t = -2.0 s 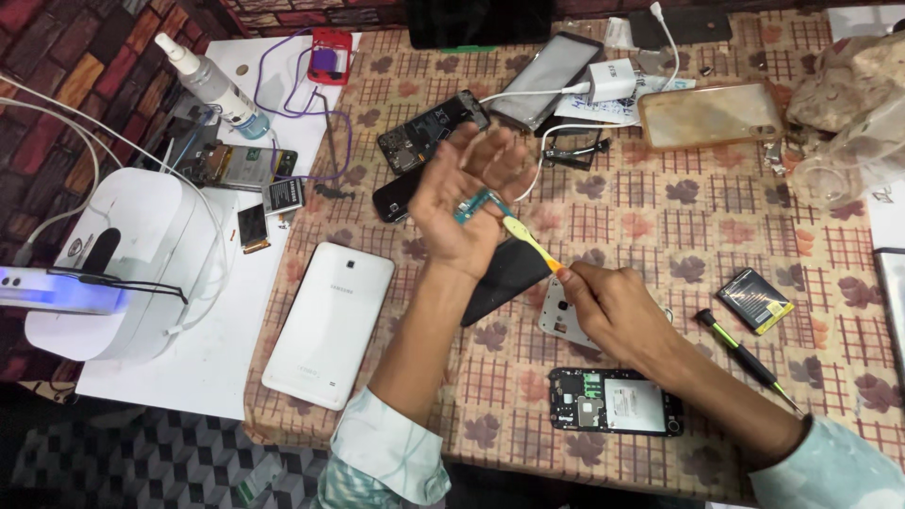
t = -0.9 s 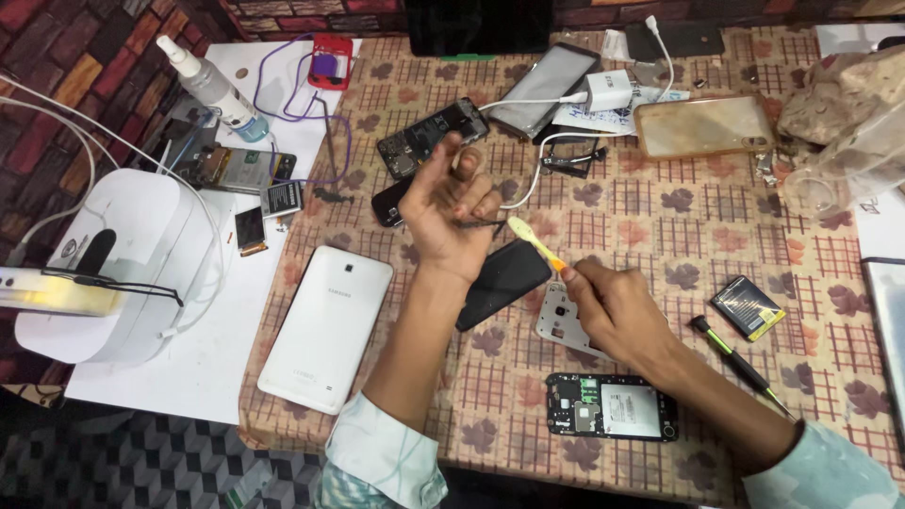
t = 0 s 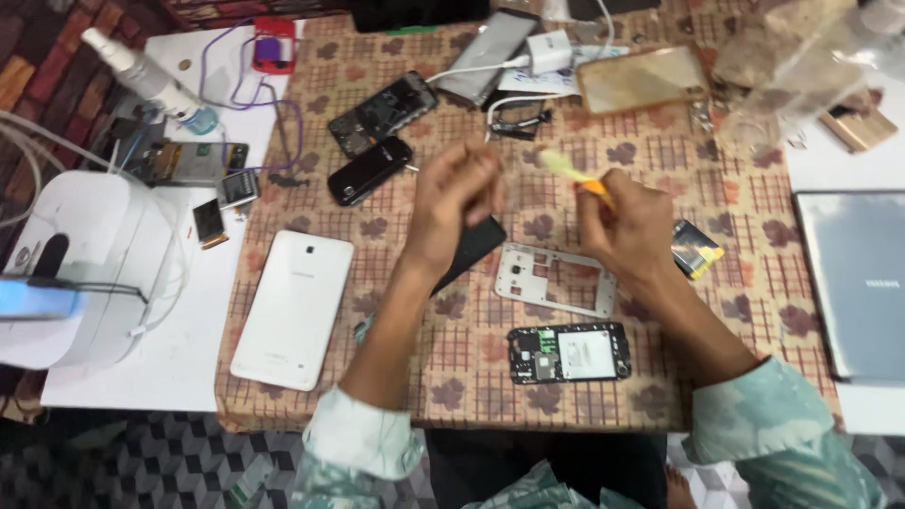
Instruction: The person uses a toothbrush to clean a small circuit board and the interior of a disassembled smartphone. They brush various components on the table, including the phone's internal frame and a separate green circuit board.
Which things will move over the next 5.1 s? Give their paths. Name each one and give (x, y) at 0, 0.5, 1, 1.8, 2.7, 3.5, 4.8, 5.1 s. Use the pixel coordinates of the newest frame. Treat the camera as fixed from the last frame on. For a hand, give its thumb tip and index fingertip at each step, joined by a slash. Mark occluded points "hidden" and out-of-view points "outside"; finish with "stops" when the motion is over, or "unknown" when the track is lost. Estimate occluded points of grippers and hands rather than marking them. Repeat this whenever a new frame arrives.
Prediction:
yellow and orange toothbrush: (591, 185) (582, 190) (633, 176) (668, 347) (624, 304) (628, 339) (564, 358) (567, 354)
opened black smartphone body: (568, 352) (568, 352) (568, 352) (563, 335) (552, 311) (573, 328) (553, 312) (548, 315)
left hand: (476, 156)/(498, 169) (534, 328)/(530, 333) (461, 334)/(474, 314) (496, 352)/(522, 322) (525, 340)/(507, 297) (532, 364)/(514, 292) (488, 339)/(500, 278) (493, 327)/(500, 293)
right hand: (585, 187)/(602, 209) (588, 194)/(599, 203) (619, 191)/(642, 203) (674, 376)/(675, 352) (629, 322)/(632, 315) (651, 365)/(645, 332) (600, 364)/(599, 370) (598, 368)/(583, 358)

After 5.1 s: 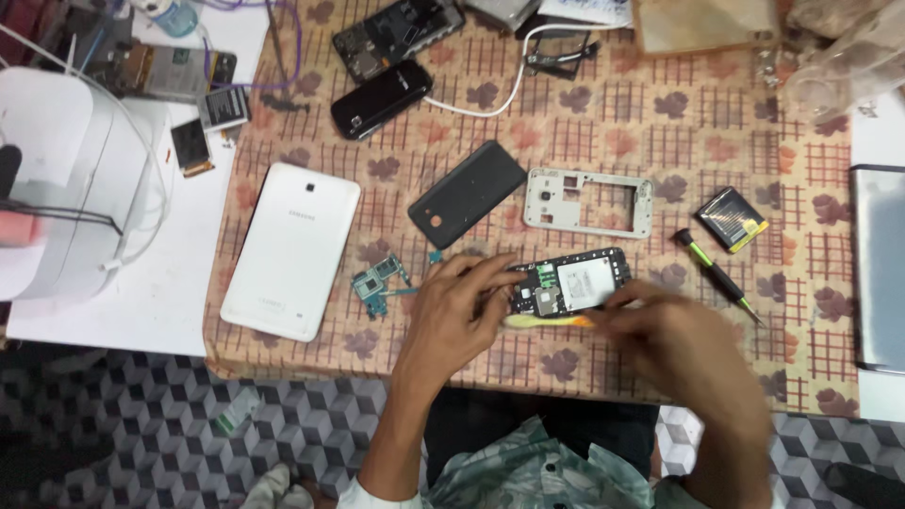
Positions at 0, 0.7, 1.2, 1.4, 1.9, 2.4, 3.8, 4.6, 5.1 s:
yellow and orange toothbrush: (577, 321) (553, 328) (602, 317) (578, 319) (627, 301) (619, 304) (562, 308) (578, 311) (552, 303)
left hand: (502, 292)/(513, 255) (506, 287)/(508, 249) (505, 290)/(507, 259) (506, 291)/(508, 258) (499, 301)/(512, 255) (514, 326)/(510, 250) stops
right hand: (609, 337)/(593, 326) (594, 331)/(581, 330) (613, 330)/(599, 326) (606, 331)/(593, 321) (633, 316)/(618, 308) (643, 319)/(617, 314) (601, 297)/(593, 311) (615, 323)/(603, 320) (576, 320)/(567, 332)

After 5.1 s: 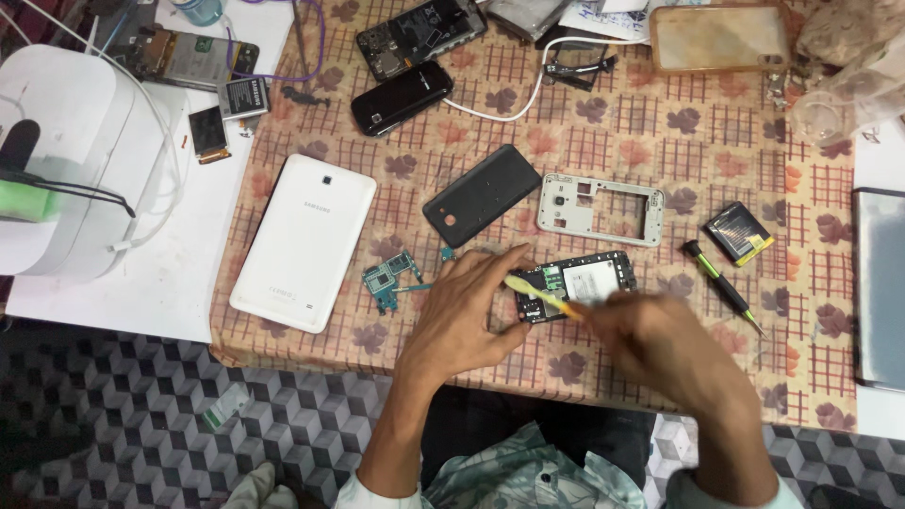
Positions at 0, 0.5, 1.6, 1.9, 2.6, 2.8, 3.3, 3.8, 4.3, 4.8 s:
yellow and orange toothbrush: (564, 307) (544, 355) (556, 328) (566, 316) (589, 282) (602, 287) (582, 353) (599, 357) (606, 340) (543, 325)
left hand: (521, 332)/(522, 243) (521, 335)/(522, 246) (529, 329)/(528, 242) (538, 336)/(525, 238) (534, 317)/(510, 226) (534, 317)/(511, 224) (534, 316)/(516, 227) (531, 315)/(521, 228) (529, 315)/(518, 231) (532, 320)/(491, 214)
right hand: (588, 325)/(578, 336) (560, 401)/(550, 346) (571, 374)/(570, 338) (588, 355)/(578, 346) (616, 304)/(618, 323) (623, 316)/(616, 320) (600, 388)/(584, 350) (608, 398)/(598, 348) (614, 364)/(610, 359) (572, 362)/(570, 365)

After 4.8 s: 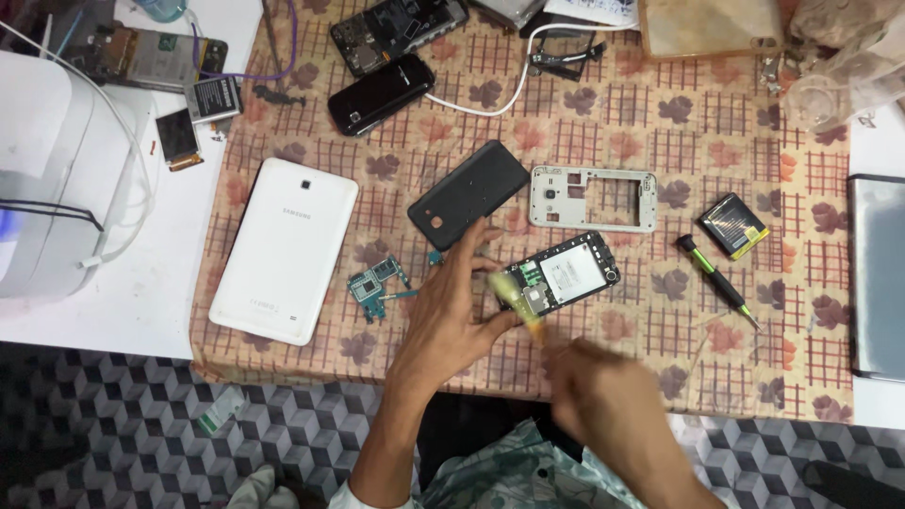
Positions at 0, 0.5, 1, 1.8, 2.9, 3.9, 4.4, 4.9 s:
yellow and orange toothbrush: (534, 327) (559, 306) (568, 299) (563, 307) (558, 321) (683, 319) (651, 331) (639, 330)
opened black smartphone body: (557, 277) (558, 282) (556, 275) (560, 277) (561, 283) (574, 321) (546, 293) (559, 293)
left hand: (523, 322)/(477, 215) (525, 325)/(470, 217) (521, 323)/(464, 216) (524, 323)/(472, 214) (525, 328)/(481, 220) (583, 327)/(533, 262) (540, 332)/(532, 237) (536, 327)/(535, 229)
right hand: (565, 363)/(563, 367) (562, 341)/(569, 356) (589, 347)/(577, 322) (573, 351)/(576, 329) (594, 362)/(577, 323) (688, 341)/(682, 320) (677, 348)/(665, 325) (647, 339)/(633, 324)

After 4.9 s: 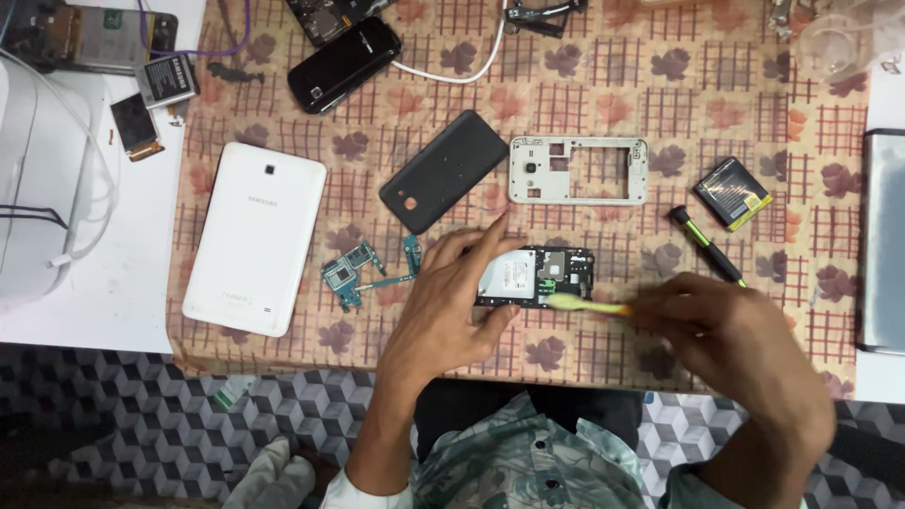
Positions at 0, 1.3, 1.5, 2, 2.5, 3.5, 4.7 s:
yellow and orange toothbrush: (622, 310) (598, 311) (592, 312) (577, 314) (588, 315) (603, 320) (599, 298)
left hand: (510, 313)/(501, 210) (499, 315)/(499, 213) (492, 316)/(498, 209) (491, 308)/(501, 212) (498, 298)/(502, 215) stops
right hand: (631, 319)/(616, 303) (603, 322)/(600, 304) (599, 321)/(588, 311) (597, 318)/(584, 306) (613, 322)/(595, 314) (621, 350)/(593, 322) (630, 311)/(608, 301)

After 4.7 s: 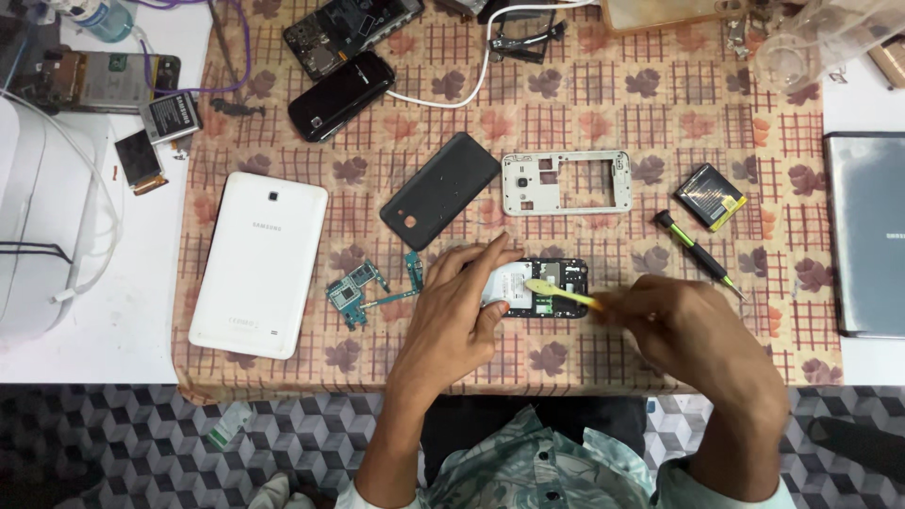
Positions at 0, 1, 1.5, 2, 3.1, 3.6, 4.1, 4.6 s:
yellow and orange toothbrush: (591, 301) (621, 308) (636, 328) (636, 328) (642, 337) (597, 347) (598, 327) (593, 333)
right hand: (621, 312)/(599, 304) (644, 323)/(632, 307) (645, 339)/(621, 327) (668, 345)/(642, 327) (652, 353)/(636, 340) (605, 388)/(603, 336) (611, 392)/(608, 332) (620, 388)/(608, 317)

